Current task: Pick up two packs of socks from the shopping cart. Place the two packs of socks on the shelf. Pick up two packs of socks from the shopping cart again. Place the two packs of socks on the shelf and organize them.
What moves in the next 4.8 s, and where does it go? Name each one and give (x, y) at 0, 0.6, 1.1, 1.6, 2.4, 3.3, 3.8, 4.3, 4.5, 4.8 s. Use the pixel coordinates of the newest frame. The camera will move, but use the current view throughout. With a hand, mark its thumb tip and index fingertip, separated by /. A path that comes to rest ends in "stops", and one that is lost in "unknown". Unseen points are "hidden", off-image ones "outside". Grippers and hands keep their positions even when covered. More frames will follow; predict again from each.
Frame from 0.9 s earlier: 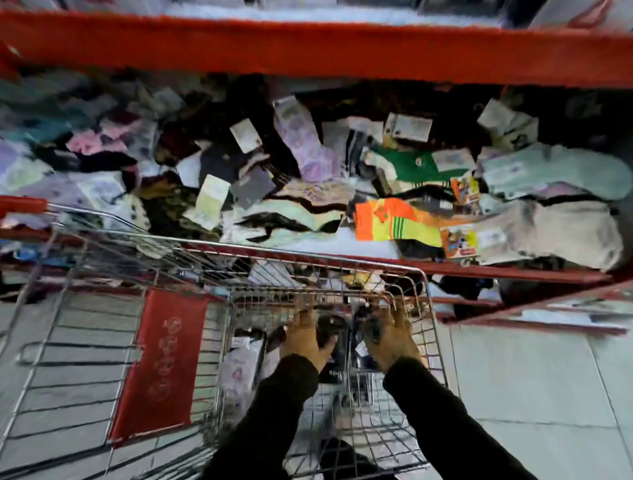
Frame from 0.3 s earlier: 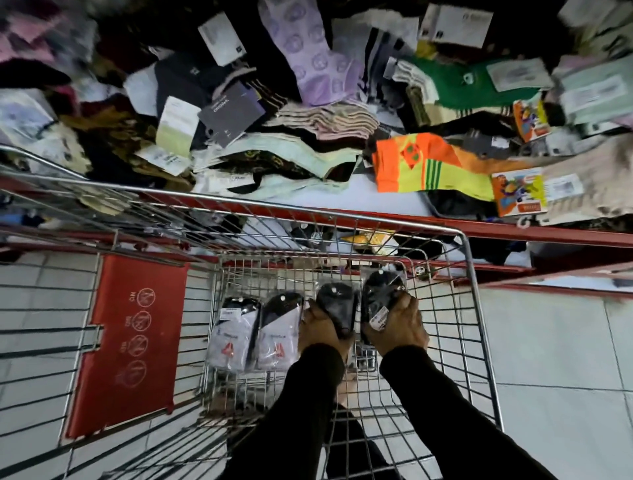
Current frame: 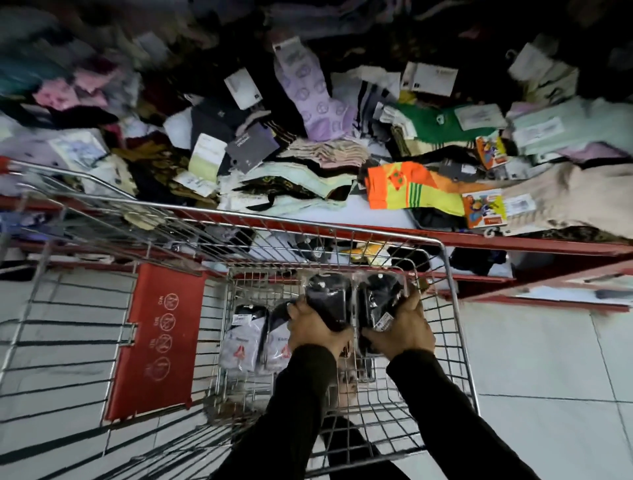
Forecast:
black Adidas sock pack: (327, 302) (300, 96) outside outside outside stops
black Nike sock pack: (381, 305) (474, 111) outside outside outside stops
grey and black Reebok sock pack: (243, 338) (243, 338) (243, 338) (243, 338) (243, 338) (235, 320) (208, 233) outside outside outside
grey and black Reebok sock pack: (278, 338) (278, 338) (278, 338) (278, 338) (278, 338) (291, 319) (310, 226) outside outside outside
left hand: (353, 327)/(302, 304) (365, 161)/(228, 65) outside outside (231, 300)/(225, 296) (255, 329)/(234, 332) (245, 272)/(167, 239) outside outside outside
right hand: (358, 329)/(419, 288) (440, 173)/(628, 26) outside outside (276, 308)/(298, 282) (269, 339)/(324, 308) (282, 283)/(357, 215) outside outside outside

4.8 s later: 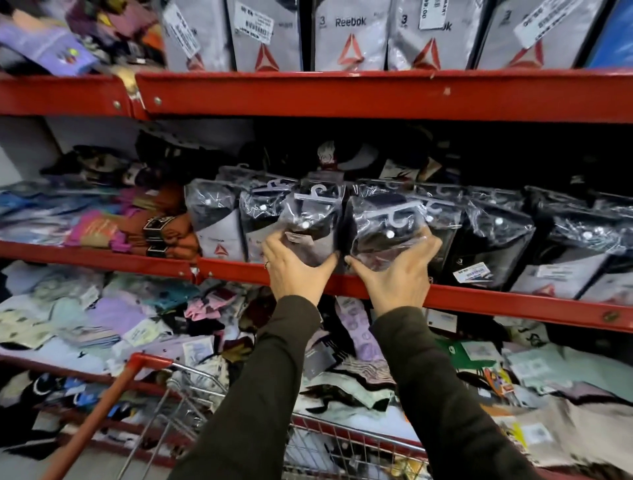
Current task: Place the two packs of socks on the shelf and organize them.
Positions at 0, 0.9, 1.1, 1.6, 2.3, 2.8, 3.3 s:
black Adidas sock pack: (440, 240) (440, 240) (440, 240) (440, 240) (424, 241) (427, 242) (419, 243)
black Nike sock pack: (490, 247) (490, 247) (490, 247) (490, 247) (458, 245) (460, 244) (454, 244)
grey and black Reebok sock pack: (311, 228) (318, 233) (324, 230) (323, 229) (316, 235) stops
grey and black Reebok sock pack: (386, 234) (368, 237) (364, 234) (366, 232) (359, 233) stops
left hand: (337, 254)/(282, 237) (328, 261)/(307, 188) (319, 246)/(329, 181) (321, 250)/(329, 195) (436, 265)/(441, 171) (431, 243)/(451, 197) (431, 252)/(448, 193)
right hand: (347, 258)/(417, 230) (360, 242)/(393, 189) (350, 244)/(361, 181) (359, 254)/(358, 196) (447, 256)/(488, 170) (473, 266)/(475, 200) (464, 260)/(471, 198)

